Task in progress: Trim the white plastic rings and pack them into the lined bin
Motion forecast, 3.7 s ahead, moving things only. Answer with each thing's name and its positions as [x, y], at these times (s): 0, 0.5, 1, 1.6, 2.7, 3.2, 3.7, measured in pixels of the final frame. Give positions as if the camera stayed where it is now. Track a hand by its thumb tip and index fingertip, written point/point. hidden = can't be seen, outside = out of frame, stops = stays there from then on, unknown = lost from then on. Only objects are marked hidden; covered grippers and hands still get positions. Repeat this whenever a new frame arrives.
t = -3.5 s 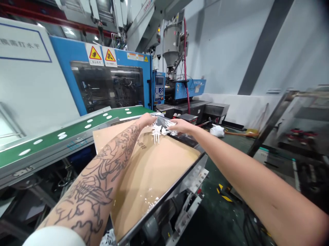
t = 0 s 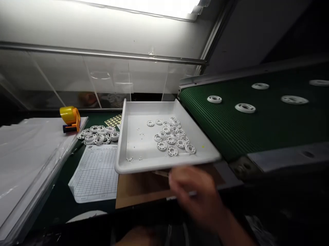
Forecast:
stack of white plastic rings: hidden [161, 145] [171, 140] [169, 139] [176, 141] [180, 145] [176, 136]
left hand: [159, 234]/[161, 238] [143, 220]/[147, 219] [145, 224]/[148, 216] [144, 222]/[147, 217] [145, 224]/[147, 219] [145, 225]/[147, 219] [144, 222]/[149, 218]
right hand: [163, 180]/[165, 183] [161, 148]/[164, 146] [168, 137]/[171, 136] [167, 135]/[170, 134] [174, 144]/[178, 143] [176, 142]/[181, 141] [172, 137]/[176, 136]

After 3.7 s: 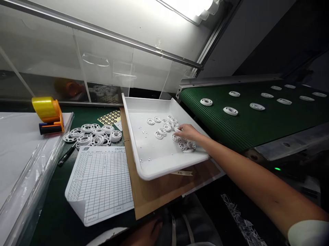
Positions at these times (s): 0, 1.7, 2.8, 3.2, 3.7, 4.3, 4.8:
stack of white plastic rings: [178, 134] hidden [231, 227] [247, 240] outside [242, 244] [237, 243]
left hand: [160, 225]/[162, 219] [171, 236]/[170, 226] [253, 235]/[216, 212] outside/[221, 210] outside/[245, 230] outside/[232, 225] [258, 245]/[227, 227]

